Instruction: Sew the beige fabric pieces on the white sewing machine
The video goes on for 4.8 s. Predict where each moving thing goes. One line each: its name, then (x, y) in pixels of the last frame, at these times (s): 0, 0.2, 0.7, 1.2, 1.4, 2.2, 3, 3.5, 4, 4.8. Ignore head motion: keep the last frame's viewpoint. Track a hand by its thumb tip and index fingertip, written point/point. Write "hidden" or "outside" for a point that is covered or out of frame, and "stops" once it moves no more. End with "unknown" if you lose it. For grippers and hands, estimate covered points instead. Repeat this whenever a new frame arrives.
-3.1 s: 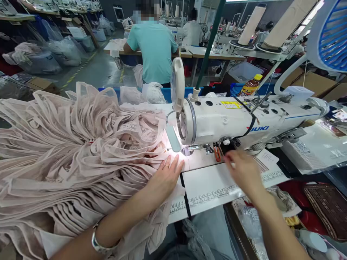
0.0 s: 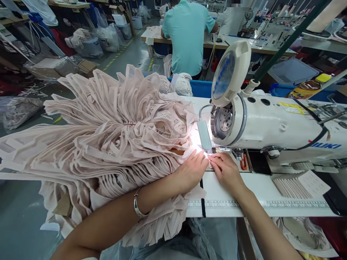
beige fabric piece: (189, 152) (182, 161) (185, 159) (185, 158) (185, 158) (184, 155) (190, 140) stops
left hand: (199, 163)/(205, 162) (201, 164)/(202, 168) (207, 165)/(209, 158) (203, 165)/(207, 160) (203, 164)/(206, 159) (202, 161)/(205, 158) (199, 154)/(197, 158) (201, 156)/(204, 154) (202, 158)/(199, 162) (198, 159)/(199, 163)
right hand: (212, 161)/(207, 158) (214, 161)/(206, 156) (220, 160)/(206, 152) (219, 160)/(205, 152) (219, 160)/(206, 152) (215, 157)/(206, 151) (219, 160)/(205, 157) (221, 158)/(209, 156) (222, 159)/(210, 159) (218, 161)/(206, 162)

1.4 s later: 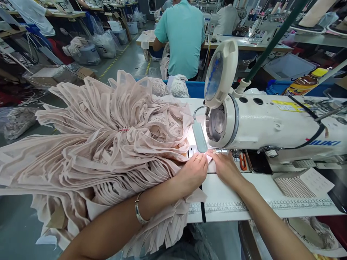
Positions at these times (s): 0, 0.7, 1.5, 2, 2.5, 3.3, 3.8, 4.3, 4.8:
beige fabric piece: (183, 160) (182, 158) (187, 142) (188, 144) (188, 146) (187, 145) (188, 142) (187, 139) (188, 139)
small pale pink fabric tab: (210, 163) (209, 164) (205, 157) (207, 159) (206, 158) (205, 158) (204, 159) (204, 162) (205, 164)
left hand: (202, 166)/(205, 161) (201, 163)/(204, 160) (197, 156)/(196, 160) (199, 158)/(202, 156) (200, 160)/(198, 164) (196, 161)/(197, 165) (198, 157)/(203, 157) (200, 160)/(202, 153) (199, 159)/(197, 155)
right hand: (218, 161)/(205, 154) (214, 158)/(204, 153) (218, 161)/(204, 159) (220, 160)/(207, 157) (221, 160)/(208, 160) (217, 163)/(204, 165) (217, 161)/(204, 159) (217, 161)/(203, 154) (218, 161)/(206, 152)

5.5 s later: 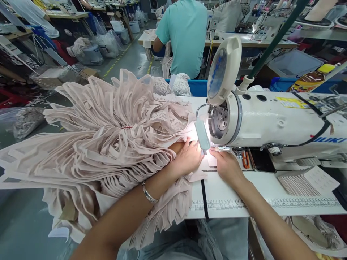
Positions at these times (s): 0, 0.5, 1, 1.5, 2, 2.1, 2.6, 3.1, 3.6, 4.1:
beige fabric piece: (190, 136) (190, 136) (190, 136) (189, 136) (185, 125) (186, 123) hidden hidden hidden hidden
beige fabric piece: hidden hidden hidden hidden hidden hidden (188, 157) (182, 150) (187, 146) (192, 160)
left hand: (203, 154)/(203, 151) (202, 154)/(202, 151) (202, 154)/(201, 152) (202, 154)/(202, 150) (188, 136)/(190, 133) (187, 136)/(191, 134) (189, 190)/(185, 193) (182, 166)/(192, 157) (190, 158)/(196, 157) (203, 172)/(211, 167)
right hand: (221, 158)/(209, 151) (221, 160)/(207, 151) (220, 159)/(207, 151) (218, 157)/(207, 150) (215, 154)/(212, 154) (213, 154)/(212, 153) (207, 161)/(205, 167) (270, 167)/(272, 167) (306, 177)/(308, 179) (257, 164)/(250, 167)

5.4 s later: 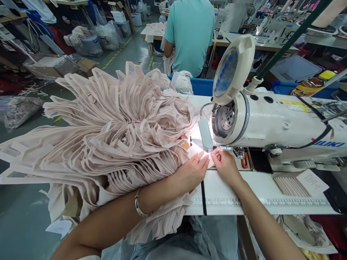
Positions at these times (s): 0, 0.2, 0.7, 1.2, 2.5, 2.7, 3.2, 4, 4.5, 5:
beige fabric piece: (193, 153) (193, 152) (186, 157) (188, 155) (186, 152) (186, 152) (187, 142) (188, 144) (189, 141) (189, 140)
left hand: (201, 166)/(207, 161) (201, 166)/(207, 160) (202, 163)/(203, 165) (208, 165)/(211, 156) (205, 160)/(208, 154) (204, 159)/(208, 154) (200, 154)/(199, 157) (202, 157)/(201, 160) (199, 157)/(200, 161) (196, 157)/(200, 161)
right hand: (212, 153)/(214, 158) (213, 153)/(213, 158) (215, 159)/(206, 153) (220, 158)/(207, 150) (218, 156)/(208, 151) (217, 156)/(208, 151) (221, 159)/(207, 153) (221, 157)/(210, 160) (220, 160)/(207, 162) (220, 161)/(206, 161)

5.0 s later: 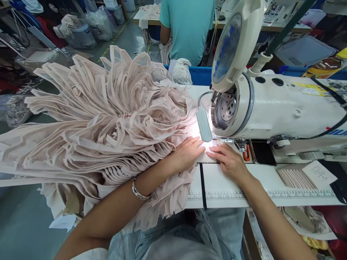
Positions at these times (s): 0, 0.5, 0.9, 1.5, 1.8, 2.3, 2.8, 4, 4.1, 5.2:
beige fabric piece: (188, 134) (187, 132) (189, 129) (192, 125) (192, 128) (193, 126) (192, 126) (191, 127) (191, 127) hidden
small pale pink fabric tab: (208, 148) (207, 150) (206, 151) (207, 154) (209, 155) (211, 151) (211, 151) (209, 148) (209, 148) hidden
left hand: (196, 151)/(200, 154) (198, 148)/(204, 150) (201, 144)/(207, 143) (199, 140)/(204, 139) (197, 145)/(197, 151) (204, 145)/(203, 138) (203, 144)/(203, 139) (202, 143)/(205, 138) (202, 144)/(204, 140) (174, 226)/(166, 218)
right hand: (220, 154)/(206, 154) (220, 152)/(206, 151) (221, 152)/(207, 145) (222, 151)/(209, 142) (219, 148)/(210, 140) (219, 148)/(210, 143) (220, 149)/(209, 142) (218, 149)/(207, 141) (217, 149)/(208, 141) (189, 160)/(192, 164)

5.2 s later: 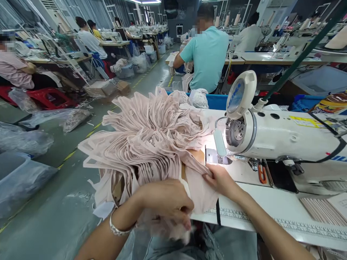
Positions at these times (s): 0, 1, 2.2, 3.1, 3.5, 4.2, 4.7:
beige fabric piece: (199, 177) (208, 165) (208, 165) (206, 162) (206, 161) (200, 166) (201, 166)
small pale pink fabric tab: hidden hidden (231, 169) (224, 172) (225, 171) (225, 173) (228, 173)
left hand: (191, 228)/(184, 219) (206, 178)/(206, 183) (220, 180)/(222, 176) (215, 174)/(223, 170) (216, 173)/(221, 170) (218, 173)/(218, 175) (222, 173)/(224, 169)
right hand: (205, 174)/(207, 177) (342, 206)/(342, 214) (238, 172)/(238, 180) (227, 162)/(228, 168) (226, 162)/(228, 168) (232, 172)/(220, 164) (232, 170)/(222, 161)

